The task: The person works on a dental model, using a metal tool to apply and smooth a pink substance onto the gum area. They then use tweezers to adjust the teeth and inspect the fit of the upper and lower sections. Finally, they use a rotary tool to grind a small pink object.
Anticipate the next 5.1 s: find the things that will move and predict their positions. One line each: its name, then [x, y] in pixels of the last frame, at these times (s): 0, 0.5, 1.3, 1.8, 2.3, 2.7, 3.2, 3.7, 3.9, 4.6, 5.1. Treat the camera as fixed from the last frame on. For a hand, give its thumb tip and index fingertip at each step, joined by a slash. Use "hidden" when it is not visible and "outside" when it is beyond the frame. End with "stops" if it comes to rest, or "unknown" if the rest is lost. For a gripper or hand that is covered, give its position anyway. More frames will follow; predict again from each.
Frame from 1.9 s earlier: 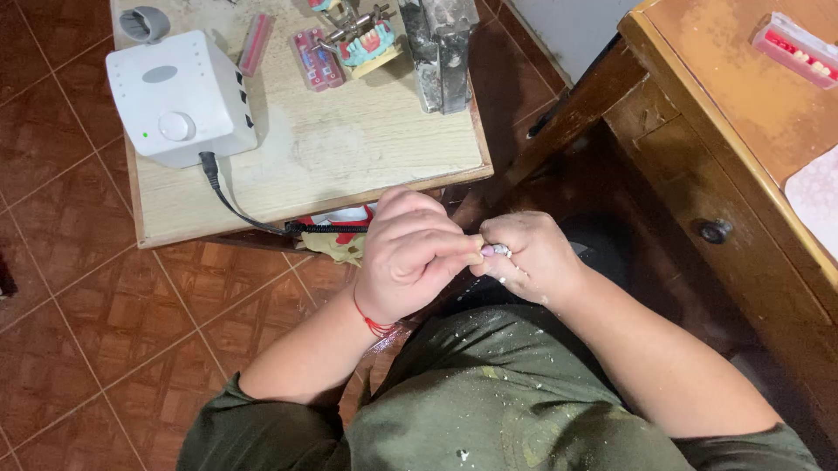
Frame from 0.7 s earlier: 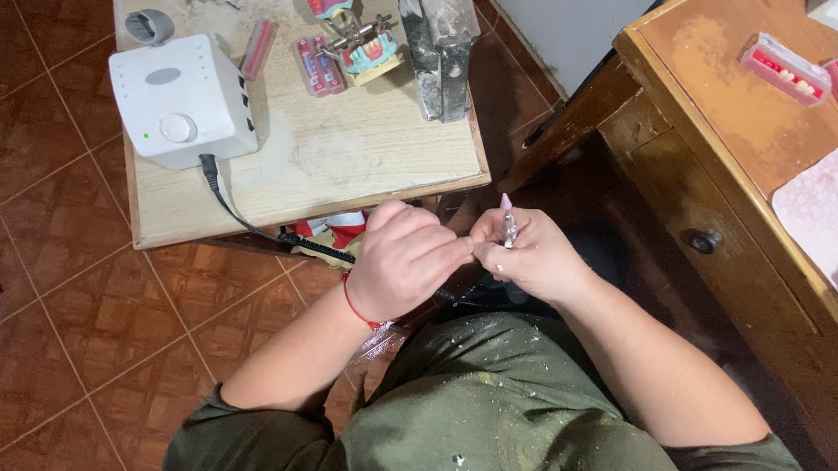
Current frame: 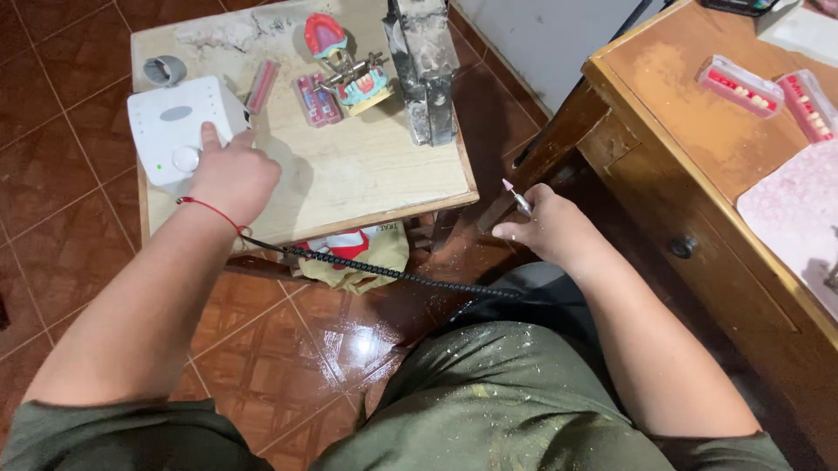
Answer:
rotary handpiece with pink grinding bit: [524, 204] [535, 187] [268, 164] [284, 153] [284, 153] [284, 153] hidden hidden hidden hidden hidden
hinged dental model with full wax dentures: hidden outside outside outside outside outside outside [805, 259] [791, 259] [775, 274] [749, 310]
left hand: [258, 173]/[265, 176] [429, 275]/[428, 269] [297, 203]/[291, 197] [352, 213]/[351, 213] [555, 246]/[542, 248] outside outside outside outside outside outside
right hand: [490, 235]/[527, 205] [484, 196]/[498, 175] [505, 204]/[492, 158] [498, 213]/[494, 210] [672, 335]/[663, 291] outside outside outside outside outside outside

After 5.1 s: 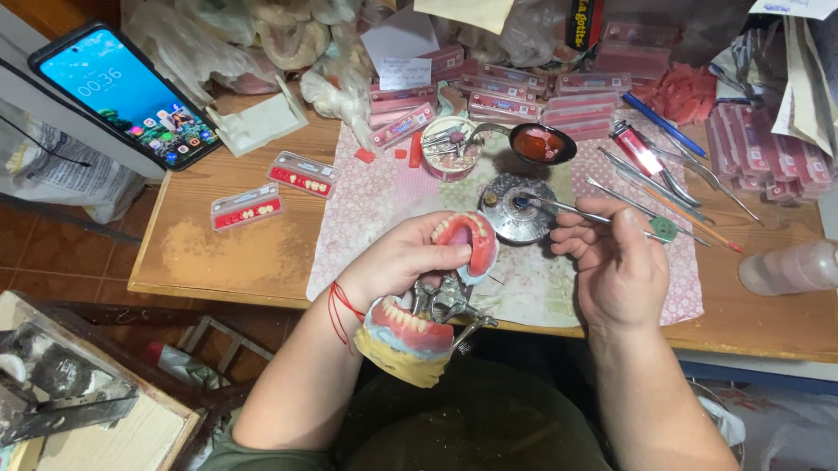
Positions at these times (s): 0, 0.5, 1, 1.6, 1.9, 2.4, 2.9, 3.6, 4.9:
metal wax spatula: [597, 218] [593, 217] [592, 215] [595, 214] [596, 215] [572, 255] [540, 258] [543, 260] [551, 262]
right hand: [627, 214]/[584, 203] [629, 213]/[591, 208] [624, 214]/[593, 210] [625, 214]/[594, 208] [624, 214]/[594, 208] [594, 255]/[559, 238] [569, 267]/[538, 254] [570, 258]/[543, 258] [575, 268]/[554, 261]

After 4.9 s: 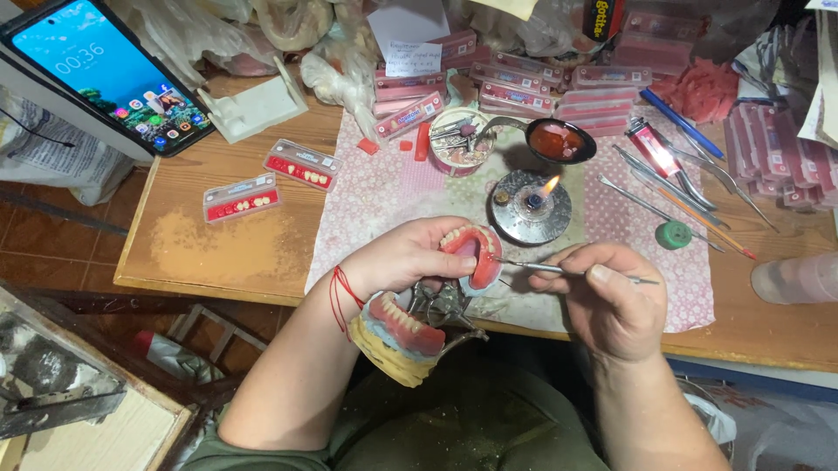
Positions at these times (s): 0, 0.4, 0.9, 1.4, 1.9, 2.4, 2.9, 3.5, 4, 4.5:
metal wax spatula: [574, 271] [620, 223] [639, 177] [584, 266] [574, 273] [577, 280] [577, 280] [579, 293] [580, 295] [675, 193]
right hand: [595, 276]/[572, 267] [638, 222]/[619, 218] [666, 168]/[634, 167] [619, 264]/[583, 259] [600, 284]/[570, 271] [598, 294]/[566, 280] [597, 294]/[567, 282] [603, 305]/[571, 292] [605, 308]/[573, 295] [692, 194]/[669, 188]

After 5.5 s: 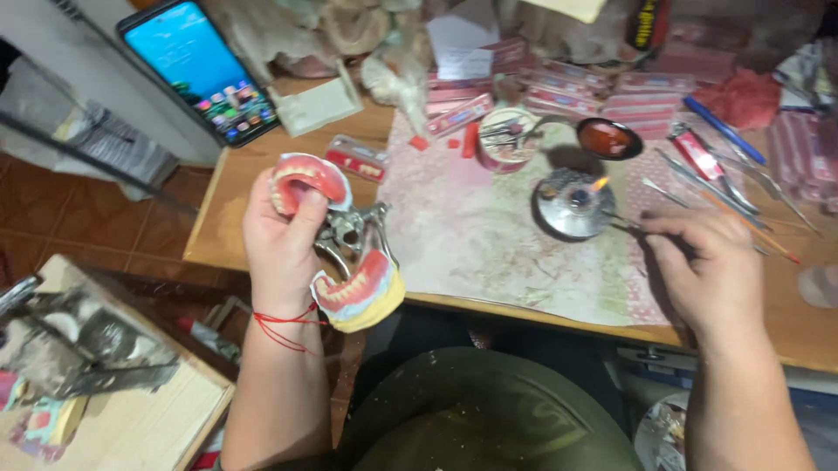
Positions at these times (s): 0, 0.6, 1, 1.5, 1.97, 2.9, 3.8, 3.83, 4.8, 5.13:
hinged dental model with full wax dentures: [342, 239] [303, 237] [328, 233] [430, 238] [456, 237] [455, 243] [474, 252] [474, 252] [489, 256] [490, 255]
metal wax spatula: [638, 229] [658, 238] stops
left hand: [320, 190]/[306, 178] [274, 199]/[250, 189] [309, 194]/[285, 178] [405, 202]/[380, 181] [447, 211]/[423, 189] [458, 222]/[434, 197] [494, 264]/[458, 221] [495, 266]/[459, 222] [507, 276]/[481, 226] [510, 272]/[486, 224]
right hand: [652, 235]/[648, 230] [412, 200]/[405, 195] [421, 200]/[422, 190] [471, 190]/[465, 175] [475, 209]/[478, 185] [466, 233]/[474, 208] [499, 262]/[502, 257] [500, 262]/[503, 258] [518, 270]/[525, 265] [523, 270]/[527, 266]

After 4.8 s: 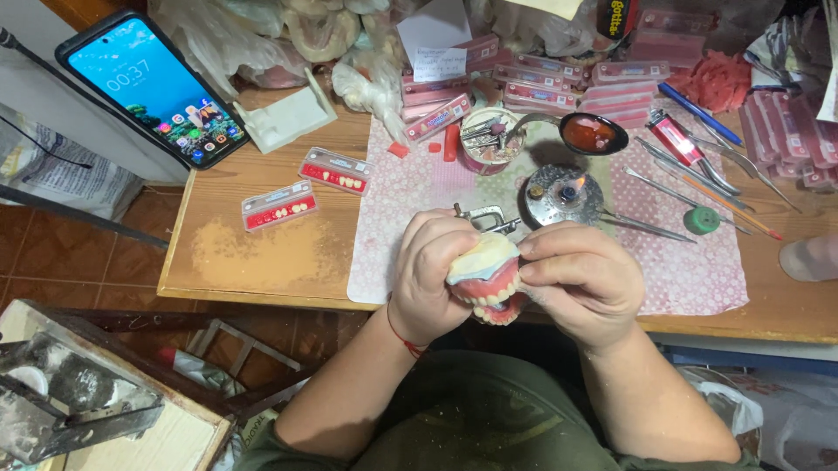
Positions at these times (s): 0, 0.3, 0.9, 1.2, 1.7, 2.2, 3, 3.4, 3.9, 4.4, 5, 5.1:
hinged dental model with full wax dentures: [487, 271] [489, 270] [489, 271] [488, 274] [487, 278] [486, 277] [472, 268] [474, 263] [472, 271] [489, 289] stops
left hand: [508, 290]/[476, 240] [510, 286]/[481, 238] [508, 285]/[480, 237] [510, 287]/[478, 240] [503, 287]/[475, 243] [506, 288]/[477, 240] [466, 209]/[453, 178] [479, 218]/[472, 184] [445, 201]/[472, 188] [481, 270]/[501, 234] [476, 271]/[497, 234] [472, 270]/[494, 233]
right hand: [518, 281]/[524, 275] [522, 281]/[526, 276] [520, 274]/[528, 271] [513, 278]/[522, 271] [511, 284]/[519, 277] [512, 283]/[519, 277] [486, 341]/[524, 233] [478, 356]/[526, 212] [480, 348]/[525, 216] [480, 333]/[515, 239] [482, 320]/[519, 252] [483, 318]/[527, 264]

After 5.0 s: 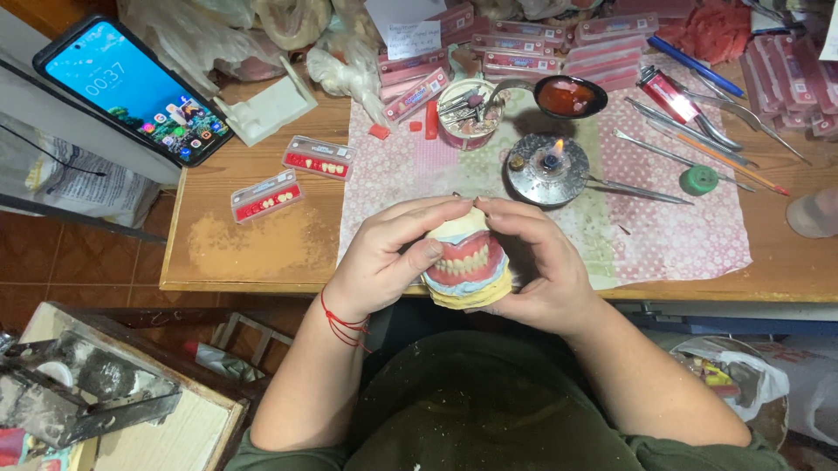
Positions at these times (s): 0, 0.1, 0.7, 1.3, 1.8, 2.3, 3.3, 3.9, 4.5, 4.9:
hinged dental model with full wax dentures: [465, 258] [464, 256] [463, 250] [457, 262] [432, 225] [439, 215] [440, 209] [443, 220] [442, 211] [440, 208]
left hand: [444, 242]/[465, 204] [440, 241]/[462, 203] [436, 243]/[470, 194] [444, 245]/[478, 212] [415, 176]/[452, 158] [445, 163]/[475, 148] [443, 146]/[473, 139] [456, 207]/[472, 162] [452, 312]/[430, 262] [493, 259]/[449, 234]
right hand: [458, 292]/[489, 221] [459, 290]/[498, 233] [467, 281]/[497, 256] [469, 294]/[485, 273] [461, 275]/[473, 260] [435, 267]/[461, 208] [437, 271]/[466, 201] [436, 275]/[464, 203] [459, 279]/[493, 198] [651, 204]/[652, 206]

